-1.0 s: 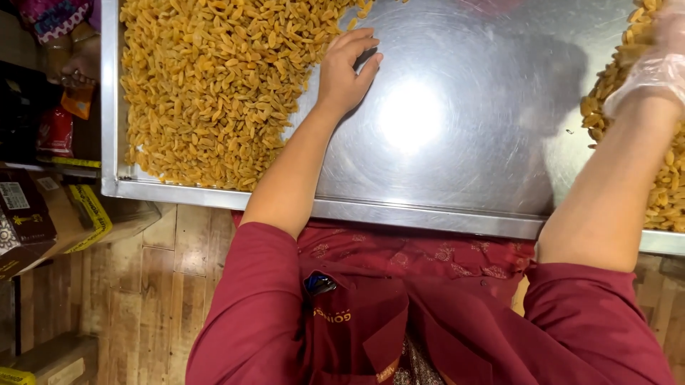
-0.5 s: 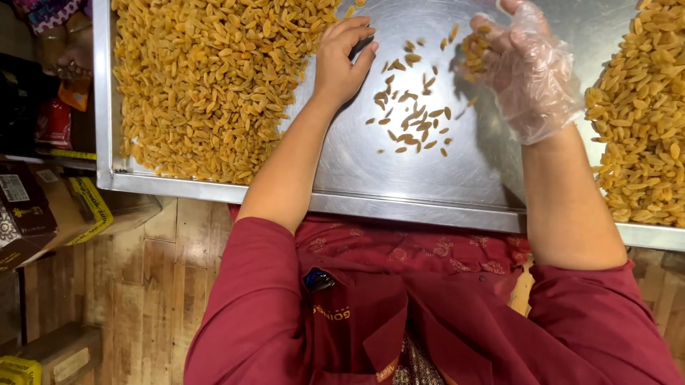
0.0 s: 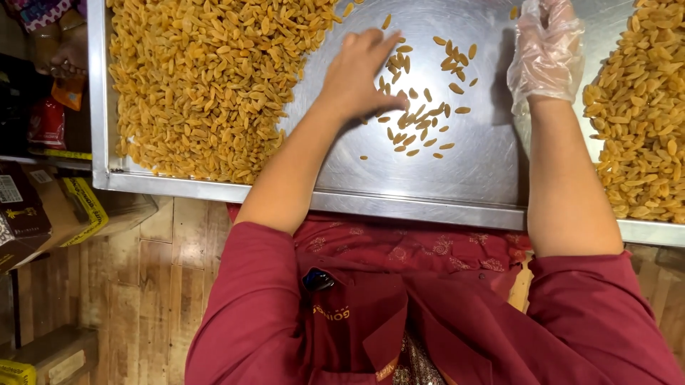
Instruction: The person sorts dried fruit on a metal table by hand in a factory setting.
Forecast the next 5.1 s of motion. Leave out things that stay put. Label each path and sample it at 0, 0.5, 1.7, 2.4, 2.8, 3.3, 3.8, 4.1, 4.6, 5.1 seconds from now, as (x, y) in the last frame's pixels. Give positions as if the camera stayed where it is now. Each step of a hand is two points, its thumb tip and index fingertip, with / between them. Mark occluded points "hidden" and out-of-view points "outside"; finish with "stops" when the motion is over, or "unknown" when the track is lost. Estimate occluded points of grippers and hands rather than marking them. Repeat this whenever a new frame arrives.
handful of golden raisins: (423, 98) (422, 96) (405, 94) (405, 92) (408, 99) (395, 96) (353, 87) (277, 78) hidden hidden
left hand: (407, 97)/(401, 29) (384, 60)/(391, 53) (380, 50)/(374, 15) (357, 30)/(366, 3) (410, 113)/(407, 39) (391, 70)/(403, 54) (426, 161)/(426, 92) (325, 81)/(280, 23) (428, 97)/(424, 38) (360, 41)/outside
right hand: (527, 21)/(533, 2) (520, 25)/(531, 2) (458, 55)/(452, 47) outside/(536, 22) (550, 25)/outside (551, 3)/outside (546, 1)/(497, 0) (541, 4)/outside (530, 7)/(486, 2) outside

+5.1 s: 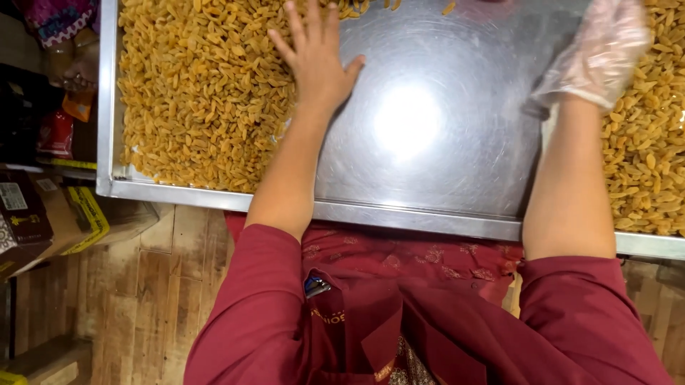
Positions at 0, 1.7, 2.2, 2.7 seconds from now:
left hand: (361, 60)/(327, 6) (369, 33)/(374, 12) (371, 33)/(376, 13) (422, 107)/(410, 52)
right hand: outside/(602, 7) (682, 25)/(652, 42) (524, 31)/(508, 32) (549, 20)/(541, 24)

